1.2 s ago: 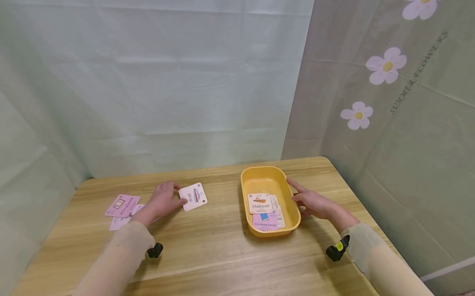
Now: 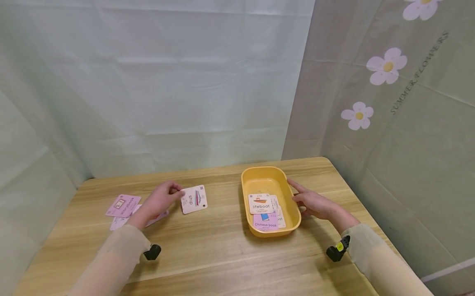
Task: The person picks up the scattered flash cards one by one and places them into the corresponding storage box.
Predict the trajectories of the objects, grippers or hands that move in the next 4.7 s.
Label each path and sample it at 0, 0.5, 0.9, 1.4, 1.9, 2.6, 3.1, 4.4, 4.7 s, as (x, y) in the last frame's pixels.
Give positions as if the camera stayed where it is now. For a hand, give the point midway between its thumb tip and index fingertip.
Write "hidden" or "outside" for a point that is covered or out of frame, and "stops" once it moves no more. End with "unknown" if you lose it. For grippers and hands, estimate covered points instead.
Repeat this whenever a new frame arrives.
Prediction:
white ship flash card: (194, 199) (193, 198) (192, 198) (192, 195) (196, 193) (203, 189) (215, 194) (246, 191) (258, 191)
left hand: (174, 192) (175, 194) (173, 192) (173, 190) (177, 188) (183, 185) (194, 190) (227, 186) (238, 186)

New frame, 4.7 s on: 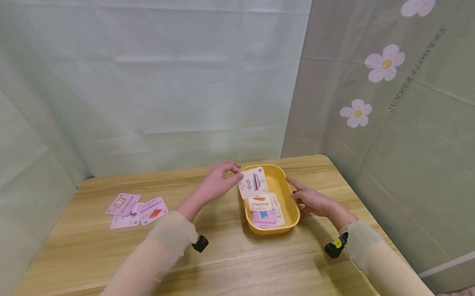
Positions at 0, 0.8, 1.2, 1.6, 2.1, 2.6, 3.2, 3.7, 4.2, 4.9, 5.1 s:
white ship flash card: (252, 183) (264, 188) (266, 191) (270, 200) (274, 207) (278, 211) (274, 216) stops
left hand: (234, 177) (248, 180) (251, 183) (256, 190) (258, 198) (262, 202) (265, 198) (266, 188) (268, 186) (260, 184) (253, 183)

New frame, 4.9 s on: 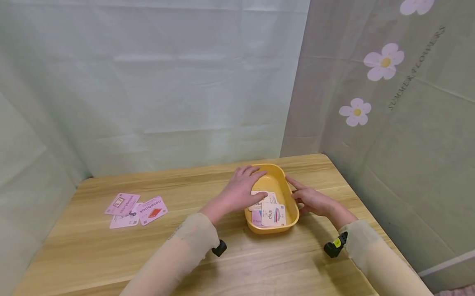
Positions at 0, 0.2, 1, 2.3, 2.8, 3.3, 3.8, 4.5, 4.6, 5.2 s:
left hand: (259, 183) (253, 182) (222, 180) (163, 181) (147, 187) (143, 201) (144, 208) stops

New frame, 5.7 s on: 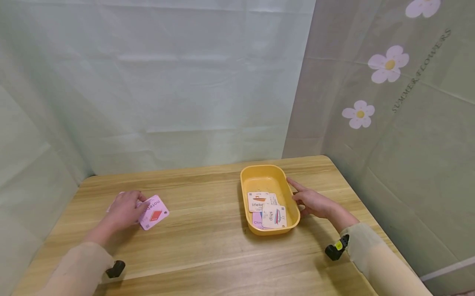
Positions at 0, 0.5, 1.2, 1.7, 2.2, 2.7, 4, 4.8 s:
pink notebook flash card: (153, 212) (153, 212) (160, 203) (165, 198) (179, 197) (191, 195) (237, 183) (259, 182)
left hand: (138, 205) (138, 205) (142, 198) (147, 194) (160, 194) (172, 191) (221, 178) (245, 172)

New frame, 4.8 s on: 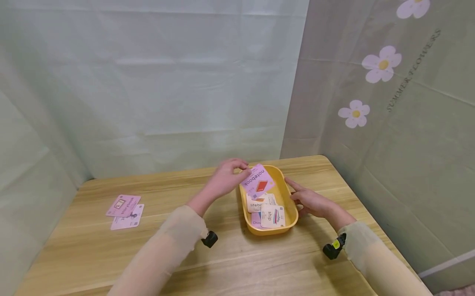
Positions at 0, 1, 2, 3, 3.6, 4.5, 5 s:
pink notebook flash card: (257, 182) (267, 196) (271, 200) (271, 205) stops
left hand: (243, 173) (260, 185) (264, 189) (265, 177) (263, 174) (241, 171) (229, 172)

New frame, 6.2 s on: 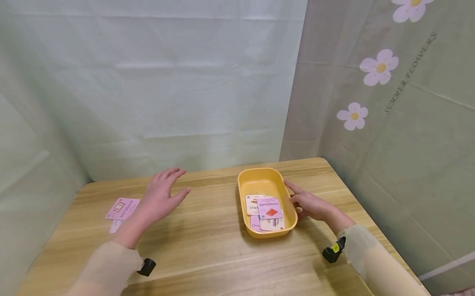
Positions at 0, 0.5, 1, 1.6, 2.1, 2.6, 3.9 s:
left hand: (179, 180) (156, 185) (134, 187) (116, 196) (106, 207) (106, 211) (107, 211)

